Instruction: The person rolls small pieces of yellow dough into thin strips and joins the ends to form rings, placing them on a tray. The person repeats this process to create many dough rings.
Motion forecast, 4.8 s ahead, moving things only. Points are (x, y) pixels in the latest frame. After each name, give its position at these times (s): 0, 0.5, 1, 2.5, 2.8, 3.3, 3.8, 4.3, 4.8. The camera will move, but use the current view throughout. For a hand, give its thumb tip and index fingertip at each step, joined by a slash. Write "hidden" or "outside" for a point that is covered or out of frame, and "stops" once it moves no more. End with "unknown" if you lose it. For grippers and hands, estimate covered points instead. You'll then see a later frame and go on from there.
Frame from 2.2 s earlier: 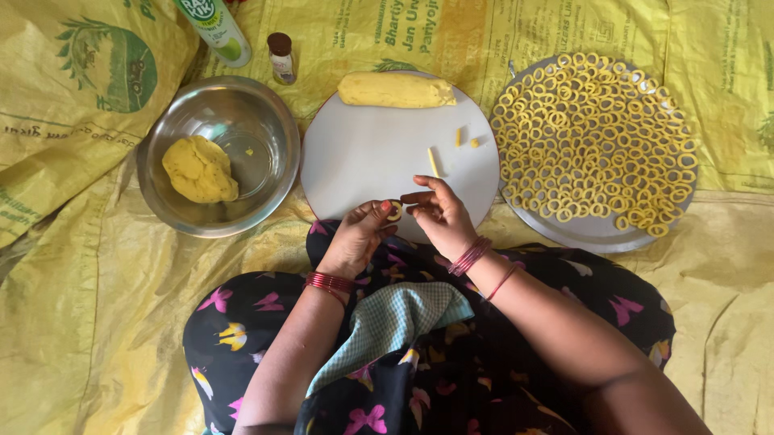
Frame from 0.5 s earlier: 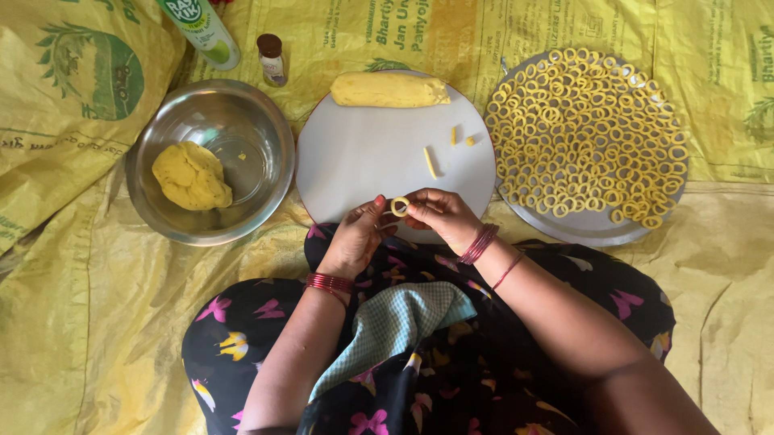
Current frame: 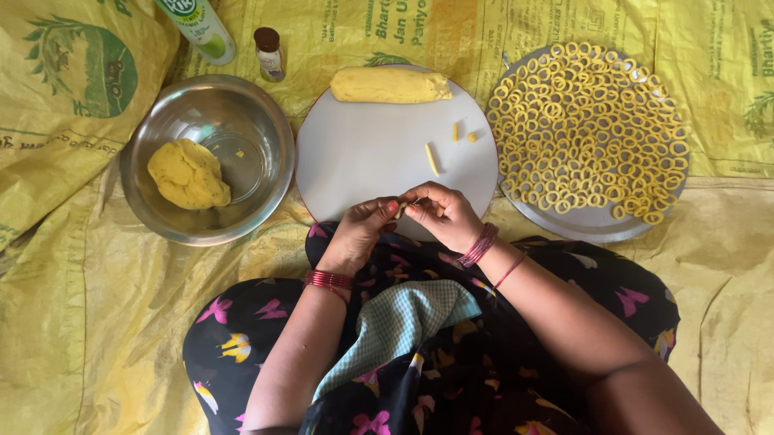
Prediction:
small yellow dough ring: (400, 209) (401, 208) (404, 206) (410, 212) (406, 210) (402, 209) (403, 204) (619, 173) hidden
left hand: (392, 203)/(402, 206) (395, 210)/(403, 206) (389, 203)/(398, 205) (401, 209)/(405, 214) (394, 202)/(404, 207) (384, 195)/(399, 201) (399, 220)/(399, 206) (406, 217)/(405, 207) (404, 214)/(406, 208)
right hand: (409, 210)/(402, 200) (406, 209)/(403, 200) (412, 208)/(405, 193) (415, 204)/(411, 185) (421, 199)/(410, 186) (417, 203)/(408, 186) (406, 206)/(404, 180) (616, 171)/(624, 148) (595, 205)/(592, 194)

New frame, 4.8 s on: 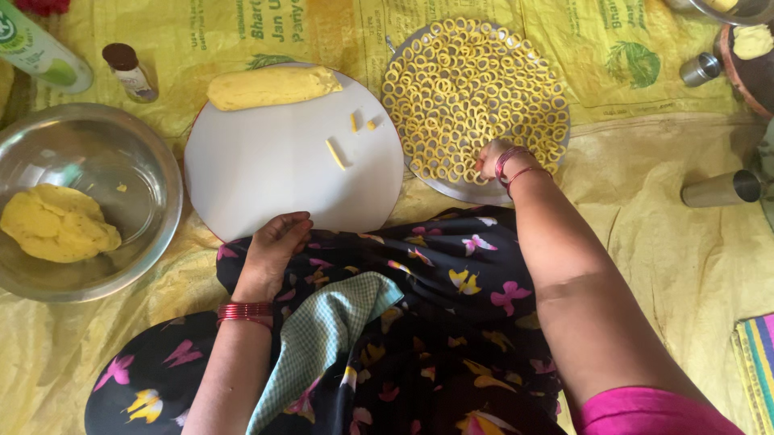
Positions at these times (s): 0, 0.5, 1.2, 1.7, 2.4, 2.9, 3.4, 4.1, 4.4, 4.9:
thin yellow dough piece: (335, 153) (335, 153) (327, 174) (321, 189) (318, 193) hidden hidden (309, 176) (315, 186) (317, 193)
left hand: (307, 224)/(309, 218) (308, 220)/(311, 213) (294, 208)/(299, 201) (289, 206)/(294, 200) (290, 203)/(297, 195) stops
right hand: (484, 179)/(480, 170) (473, 148)/(472, 145) (352, 172)/(356, 171) (337, 228)/(340, 188) (325, 231)/(342, 191) (326, 203)/(340, 160) (312, 196)/(319, 153) (350, 209)/(339, 170) (347, 220)/(348, 176) (340, 219)/(344, 172)

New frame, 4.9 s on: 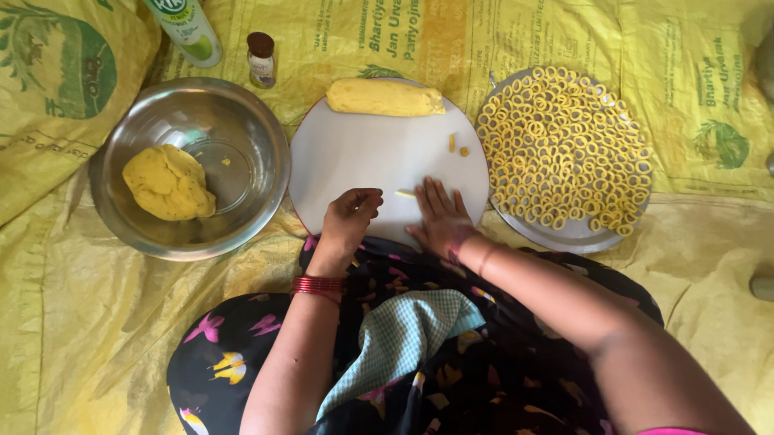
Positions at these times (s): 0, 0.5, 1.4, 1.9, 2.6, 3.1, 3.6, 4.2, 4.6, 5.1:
thin yellow dough piece: (416, 197) (425, 205) (427, 208) (420, 199) (421, 204) (423, 208) (410, 209) (392, 210) (394, 215) (395, 216)
left hand: (376, 199)/(381, 194) (375, 200)/(382, 196) (377, 201)/(383, 197) (377, 201)/(384, 196) (376, 202)/(380, 197) (382, 206)/(383, 200) (398, 229)/(407, 233) (388, 222)/(390, 217) (396, 229)/(395, 221) (396, 223)/(395, 214)
right hand: (407, 227)/(420, 185) (419, 232)/(433, 191) (425, 252)/(436, 211) (407, 243)/(415, 200) (426, 231)/(425, 198) (431, 212)/(431, 208) (434, 203)/(429, 201) (412, 224)/(412, 220) (403, 229)/(406, 216) (422, 219)/(417, 211)

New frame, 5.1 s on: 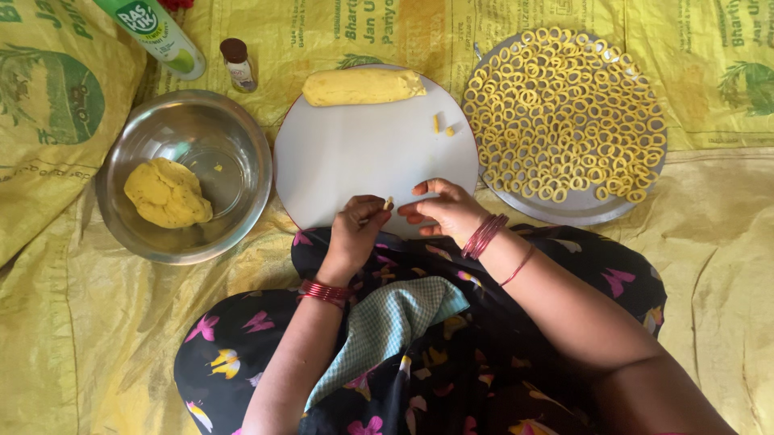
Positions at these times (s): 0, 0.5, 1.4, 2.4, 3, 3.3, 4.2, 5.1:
right hand: (419, 204)/(417, 196) (409, 220)/(392, 195) (400, 211)/(395, 204) (406, 205)/(399, 189) (403, 215)/(392, 195) (406, 210)/(395, 190) (405, 212)/(393, 188) (408, 203)/(396, 189)

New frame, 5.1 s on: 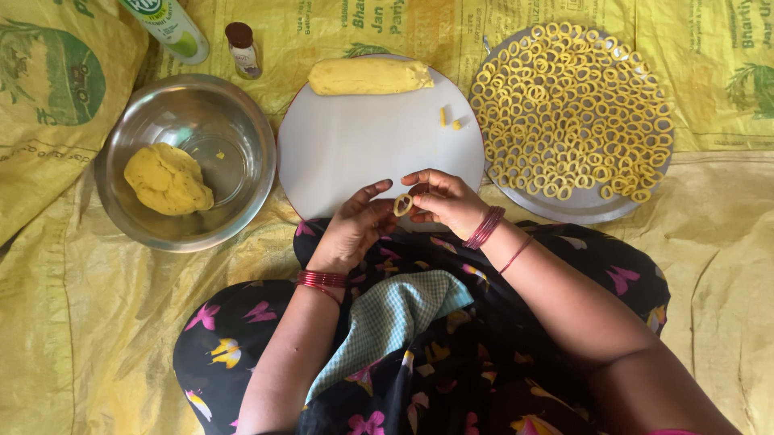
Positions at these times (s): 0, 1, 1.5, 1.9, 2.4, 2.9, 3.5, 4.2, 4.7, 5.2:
thin yellow dough piece: (403, 205) (390, 203) (386, 207) (388, 208) (389, 209) (406, 212) (409, 207) (411, 202) (411, 201) (412, 223)
left hand: (387, 206)/(390, 185) (377, 196)/(386, 184) (375, 197)/(383, 192) (378, 199)/(384, 195) (380, 199)/(387, 191) (391, 201)/(405, 193) (402, 231)/(419, 190) (380, 201)/(378, 191) (378, 197)/(380, 193) (411, 224)/(407, 212)
right hand: (416, 198)/(405, 184) (422, 190)/(410, 178) (428, 186)/(417, 178) (428, 187)/(417, 178) (427, 189)/(416, 181) (416, 213)/(396, 197) (419, 222)/(395, 206) (414, 204)/(394, 194) (416, 184)/(394, 192) (424, 178)/(400, 181)

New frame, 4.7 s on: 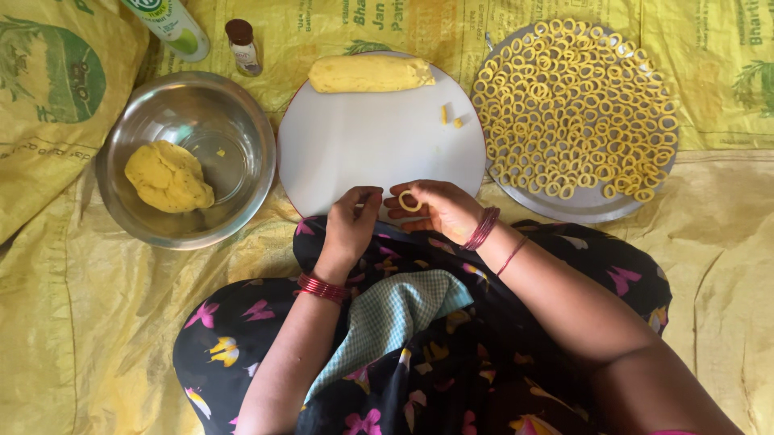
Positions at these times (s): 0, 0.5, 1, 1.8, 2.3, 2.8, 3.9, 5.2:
thin yellow dough piece: (410, 201) (411, 223) (400, 205) (398, 202) (424, 172) (616, 150) hidden hidden
left hand: (377, 197)/(379, 193) (410, 224)/(406, 211) (388, 202)/(391, 198) (387, 203)/(383, 193) (377, 194)/(386, 195) (382, 196)/(389, 195) (382, 195)/(388, 189) (306, 175)/(314, 169)
right hand: (416, 184)/(394, 191) (424, 178)/(400, 180) (413, 201)/(405, 193) (409, 206)/(400, 189) (430, 172)/(424, 151) (614, 137)/(623, 130) (621, 183)/(625, 187) (554, 147)/(552, 130)

